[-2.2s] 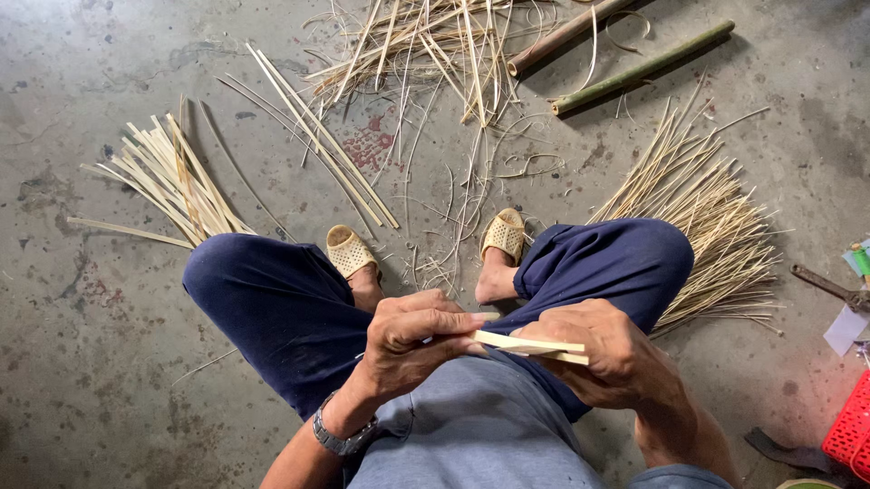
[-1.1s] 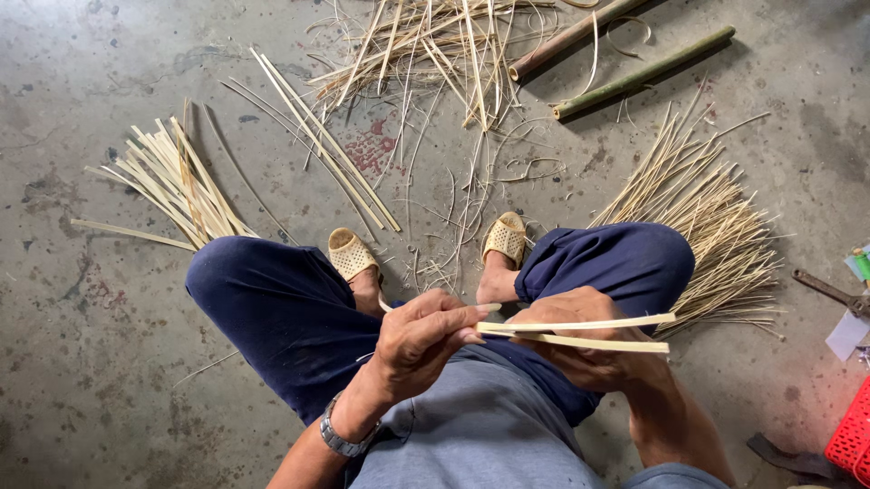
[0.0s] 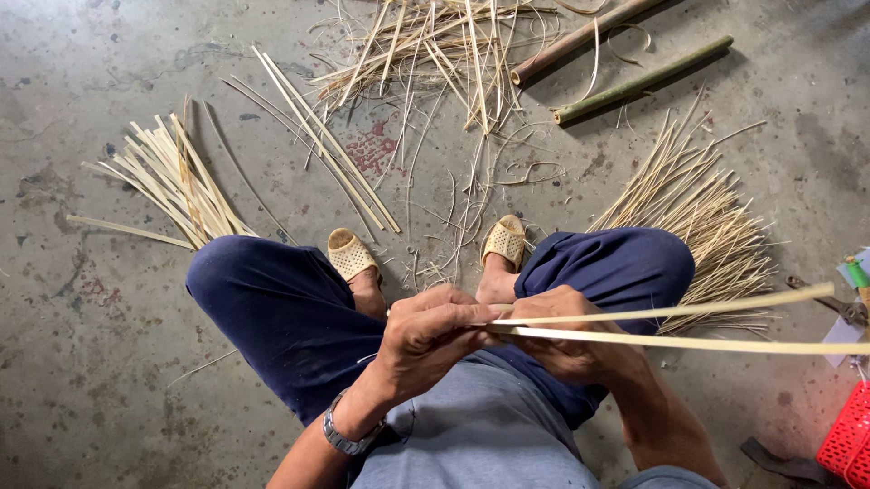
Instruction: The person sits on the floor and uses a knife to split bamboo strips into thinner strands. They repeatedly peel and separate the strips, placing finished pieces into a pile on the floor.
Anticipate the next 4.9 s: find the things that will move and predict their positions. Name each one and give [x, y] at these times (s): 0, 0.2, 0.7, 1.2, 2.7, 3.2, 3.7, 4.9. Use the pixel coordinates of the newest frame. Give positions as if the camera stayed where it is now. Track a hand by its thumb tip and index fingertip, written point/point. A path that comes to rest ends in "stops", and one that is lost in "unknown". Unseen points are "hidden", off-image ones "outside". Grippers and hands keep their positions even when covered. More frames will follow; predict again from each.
dark knife with wooden handle: [523, 330] [530, 322] [506, 326] [517, 318] [508, 300] [504, 301] [492, 304] [468, 309]
pale bamboo strip: [598, 330] [598, 322] [595, 324] [592, 317] [578, 299] [575, 303] [578, 307] [567, 305]
left hand: [492, 338]/[495, 310] [465, 337]/[458, 291] [484, 332]/[481, 309] [457, 327]/[455, 303] [455, 322]/[452, 281] [453, 316]/[452, 291] [467, 325]/[465, 286] [453, 322]/[454, 296]
right hand: [498, 343]/[516, 338] [525, 329]/[527, 325] [503, 337]/[503, 328] [522, 329]/[512, 322] [508, 312]/[509, 308] [502, 321]/[501, 310] [497, 317]/[496, 312] [479, 327]/[462, 315]

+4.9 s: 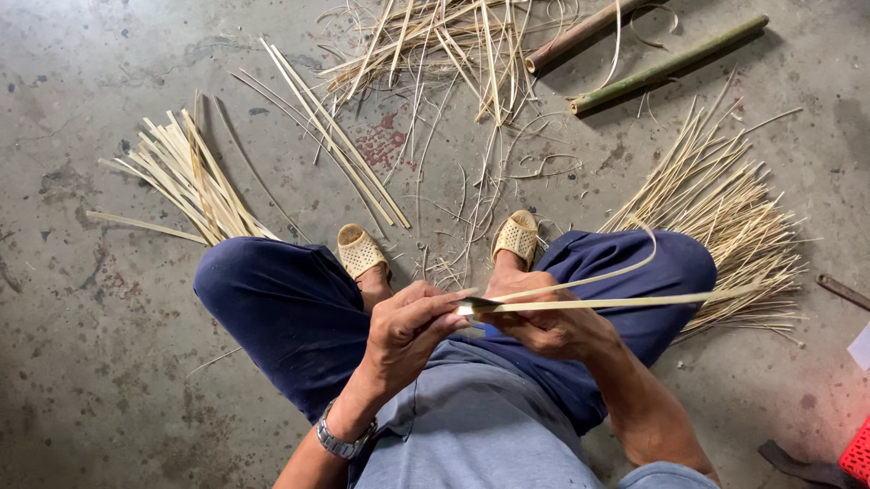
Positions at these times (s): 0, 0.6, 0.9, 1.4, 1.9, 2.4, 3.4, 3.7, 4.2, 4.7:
dark knife with wooden handle: [481, 304] [474, 302] [471, 299] [477, 289] [462, 298] [464, 322] [510, 273] [511, 271] [511, 261] [534, 300]
pale bamboo strip: [585, 303] [589, 312] [589, 313] [576, 283] [572, 273] [532, 226] [451, 168] [418, 145] [370, 123] [344, 137]
long yellowish bamboo strip: hidden hidden hidden hidden hidden hidden hidden [481, 148] [464, 167] [412, 194]
left hand: [464, 319]/[466, 293] [452, 320]/[455, 306] [441, 313]/[457, 311] [442, 313]/[453, 299] [393, 251]/[438, 237] [506, 265]/[518, 267] [459, 189]/[467, 192] [433, 184]/[441, 172] [419, 191]/[426, 178] [343, 137]/[346, 127]
right hand: [492, 323]/[475, 310] [486, 323]/[466, 311] [479, 317]/[470, 311] [481, 315]/[474, 310] [480, 318]/[470, 316] [487, 339]/[479, 341] [481, 261]/[476, 264] [481, 250]/[480, 255] [476, 242]/[488, 240] [502, 303]/[507, 318]

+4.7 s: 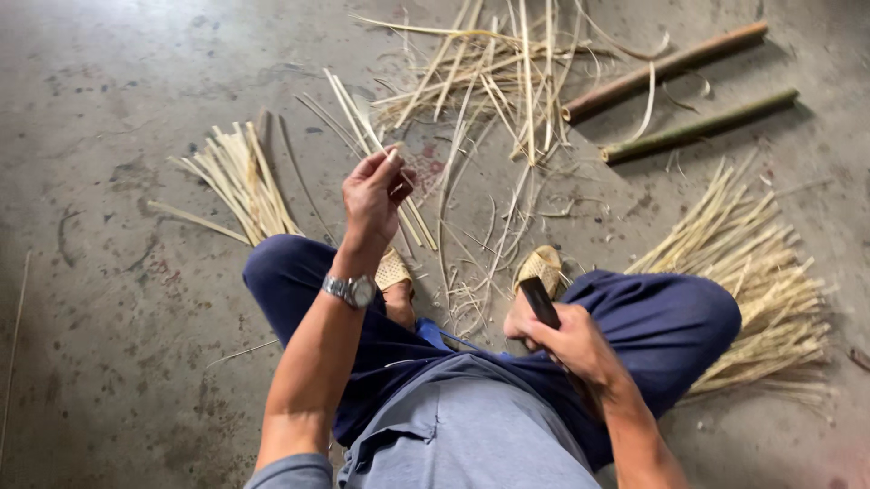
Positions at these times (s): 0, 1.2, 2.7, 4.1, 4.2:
dark knife with wooden handle: [555, 323] [631, 332] [566, 356] [552, 353] [552, 351]
pale bamboo strip: [391, 155] [559, 276] [556, 329] [547, 332] [547, 331]
left hand: [390, 155]/[394, 146] [532, 297]/[544, 276] [546, 358]/[553, 330] [541, 359]/[545, 334] [542, 355]/[546, 332]
right hand: [523, 324]/[527, 339] [622, 325]/[602, 308] [567, 369]/[563, 336] [563, 372]/[554, 344] [564, 372]/[555, 343]

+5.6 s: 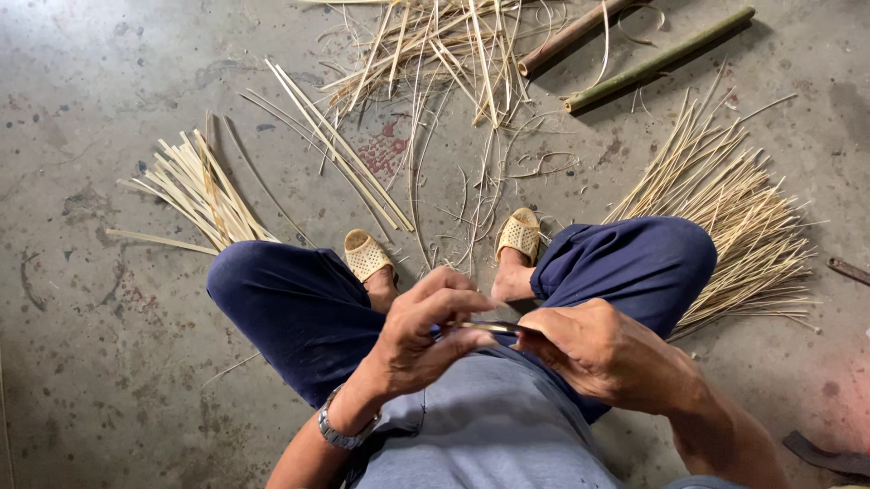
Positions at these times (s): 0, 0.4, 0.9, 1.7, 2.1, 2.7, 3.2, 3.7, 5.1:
dark knife with wooden handle: [514, 330] [512, 335] [524, 319] [527, 316] [527, 305] [517, 303] [519, 293] [504, 299] [558, 271]
pale bamboo strip: [487, 326] [504, 331] [512, 319] [549, 314] [572, 304] [591, 300] [618, 285] [631, 273] [588, 208]
left hand: [488, 342]/[485, 311] [494, 344]/[493, 321] [486, 333]/[487, 311] [480, 324]/[479, 312] [487, 330]/[480, 282] [495, 317]/[492, 298] [480, 314]/[483, 297] [489, 311]/[493, 299] [444, 235]/[452, 236]
right hand: [523, 354]/[533, 341] [514, 356]/[510, 338] [527, 343]/[529, 324] [527, 338]/[527, 325] [531, 323]/[526, 313] [522, 320]/[507, 306] [523, 310]/[501, 299] [512, 318]/[493, 304] [542, 237]/[531, 242]

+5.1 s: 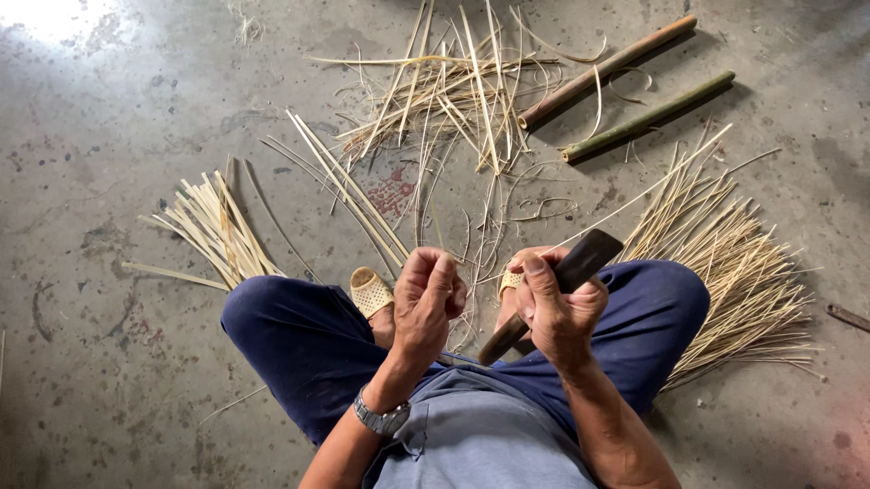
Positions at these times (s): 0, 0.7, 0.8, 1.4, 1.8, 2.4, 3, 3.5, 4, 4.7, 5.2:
dark knife with wooden handle: [552, 293] [597, 278] [598, 276] [627, 264] [638, 263] [510, 290] [528, 281] [553, 271] [569, 262] [581, 254] [581, 197]
pale bamboo strip: [578, 236] [614, 230] [608, 230] [577, 241] [579, 245] [548, 225] [552, 236] [549, 234] [550, 229] [553, 228] [540, 181]
left hand: [446, 260]/[453, 261] [451, 273]/[465, 275] [471, 294]/[476, 284] [439, 278]/[446, 287] [456, 289]/[468, 285] [458, 279]/[463, 275] [426, 261]/[438, 261] [447, 290]/[454, 286] [429, 278]/[435, 268] [383, 265]/[392, 254] [351, 240]/[353, 229]
right hand: [536, 262]/[526, 266] [590, 238]/[583, 247] [595, 234]/[588, 243] [630, 223]/[623, 233] [653, 225]/[642, 228] [484, 260]/[483, 260] [511, 248]/[513, 252] [542, 234]/[538, 245] [568, 220]/[566, 231] [577, 214]/[579, 225] [587, 158]/[584, 178]

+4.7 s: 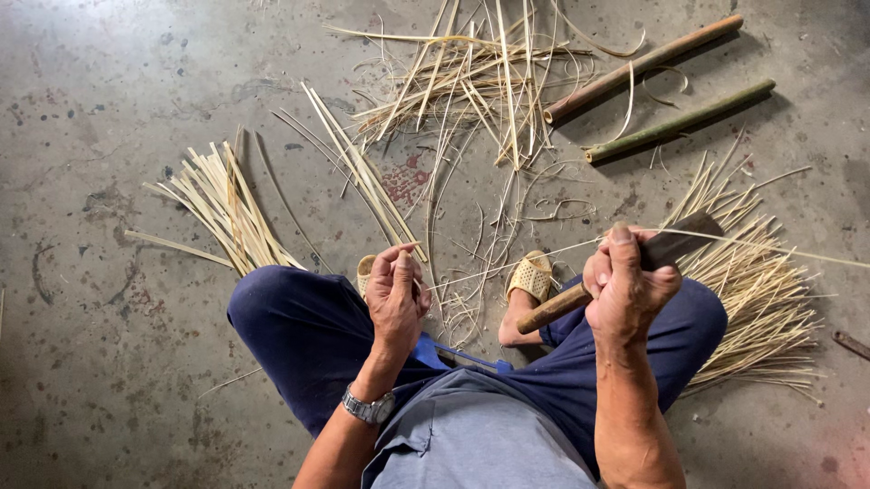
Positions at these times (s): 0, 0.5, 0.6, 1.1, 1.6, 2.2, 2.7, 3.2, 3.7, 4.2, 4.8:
dark knife with wooden handle: [620, 274] [628, 212] [642, 155] [438, 170] [592, 100] [708, 268] [661, 310] [644, 305] [584, 323] [589, 314] [576, 280]
pale bamboo strip: [591, 242] [583, 188] hidden hidden hidden hidden hidden hidden hidden hidden hidden
long yellowish bamboo strip: [431, 201] [431, 201] [431, 201] [431, 201] [431, 201] [431, 201] [431, 201] [431, 201] [425, 213] [441, 181] [374, 90]
thin bamboo strand: hidden [357, 154] [308, 130] [385, 123] hidden hidden hidden hidden hidden hidden hidden
left hand: [402, 258]/[413, 247] [371, 229]/[375, 217] [330, 206]/[333, 192] [392, 213]/[390, 201] [452, 283]/[446, 233] [454, 269]/[447, 260] [453, 263]/[443, 260] [426, 237]/[422, 240] [427, 219]/[415, 215] [437, 186]/[439, 184] [367, 100]/[366, 90]
right hand: [622, 231]/[621, 242] [641, 170]/[633, 190] [662, 110]/[655, 142] [417, 134]/[400, 147] [558, 78]/[560, 87] [714, 225]/[716, 241] [654, 278]/[655, 286] [631, 267]/[631, 281] [568, 307]/[561, 310] [575, 297]/[568, 299] [539, 271]/[535, 275]

